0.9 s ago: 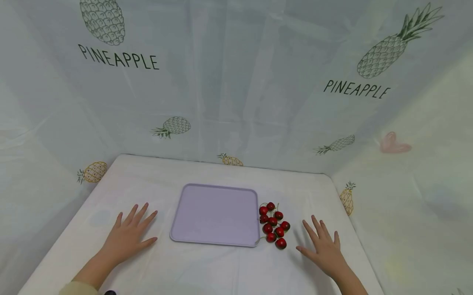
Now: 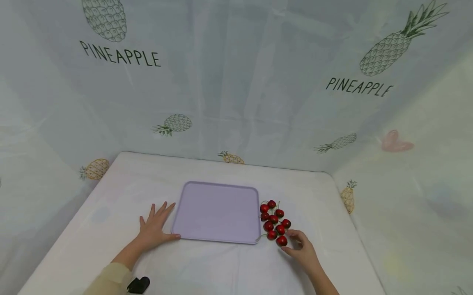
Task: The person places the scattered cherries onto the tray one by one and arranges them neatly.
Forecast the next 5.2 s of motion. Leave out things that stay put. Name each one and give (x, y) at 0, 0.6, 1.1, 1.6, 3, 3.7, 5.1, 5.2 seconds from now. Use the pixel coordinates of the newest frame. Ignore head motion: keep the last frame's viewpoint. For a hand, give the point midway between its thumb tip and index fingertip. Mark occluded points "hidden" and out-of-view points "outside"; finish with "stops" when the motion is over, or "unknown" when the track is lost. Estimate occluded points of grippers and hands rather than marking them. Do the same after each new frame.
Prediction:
red cherry: (282, 241) (282, 241) (282, 241) (283, 241) (215, 203) (195, 189) (191, 190) (191, 190)
right hand: (286, 243) (283, 244) (283, 243) (282, 243) (214, 208) (194, 192) stops

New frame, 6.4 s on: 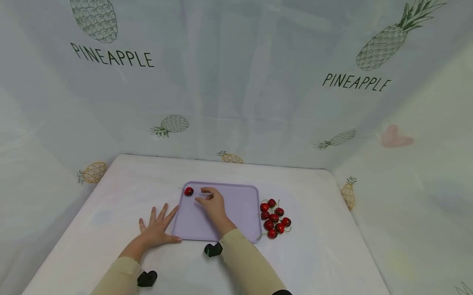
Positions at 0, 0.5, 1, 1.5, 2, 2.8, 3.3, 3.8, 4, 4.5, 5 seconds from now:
red cherry: (272, 234) (272, 234) (272, 234) (272, 234) (272, 234) (261, 224) (240, 218) (221, 206) (217, 202) (206, 194) (204, 192)
right hand: (197, 196) (225, 214) (252, 225) (274, 231) (273, 236) (260, 226) (237, 221) (220, 210) (215, 207) (205, 197) (202, 195)

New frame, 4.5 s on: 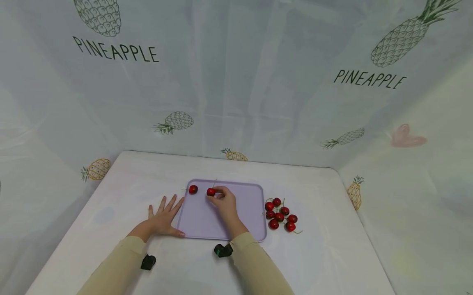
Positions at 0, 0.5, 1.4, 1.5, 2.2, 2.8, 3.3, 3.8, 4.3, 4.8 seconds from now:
right hand: (210, 195) (206, 193) (206, 194) (206, 194) (206, 193) (206, 193) (207, 193) (207, 193) (207, 193) (199, 190)

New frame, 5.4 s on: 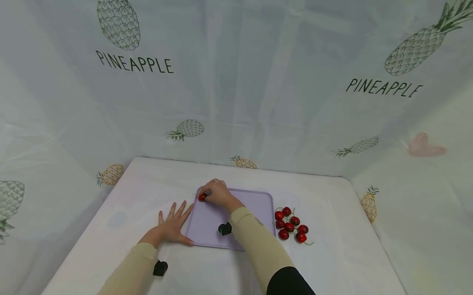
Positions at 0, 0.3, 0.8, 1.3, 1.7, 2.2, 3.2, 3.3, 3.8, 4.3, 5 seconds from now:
red cherry: (283, 234) (283, 234) (283, 234) (283, 234) (283, 234) (283, 234) (284, 234) (284, 233) (283, 231) (267, 219) (244, 204)
right hand: (201, 200) (200, 201) (201, 199) (201, 198) (222, 196) (260, 222) (283, 234) (283, 235) (283, 232) (267, 221) (243, 206)

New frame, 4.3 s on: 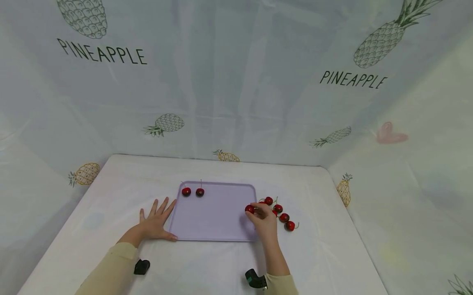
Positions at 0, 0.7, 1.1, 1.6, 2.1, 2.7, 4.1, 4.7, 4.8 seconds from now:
red cherry: (250, 210) (226, 196) (218, 191) (213, 193) stops
right hand: (250, 211) (225, 198) (217, 194) (212, 196) (210, 194) (209, 194) (212, 195) (221, 201) (225, 204)

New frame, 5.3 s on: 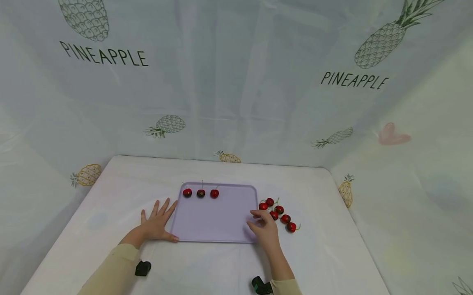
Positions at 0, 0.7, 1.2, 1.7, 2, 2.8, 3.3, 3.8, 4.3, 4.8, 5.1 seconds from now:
red cherry: (266, 221) (268, 221) (270, 223) (269, 226) (268, 221) (246, 206) (235, 200) (231, 194) stops
right hand: (250, 220) (266, 224) (266, 226) (267, 228) (267, 224) (244, 208) (232, 202) (230, 197) stops

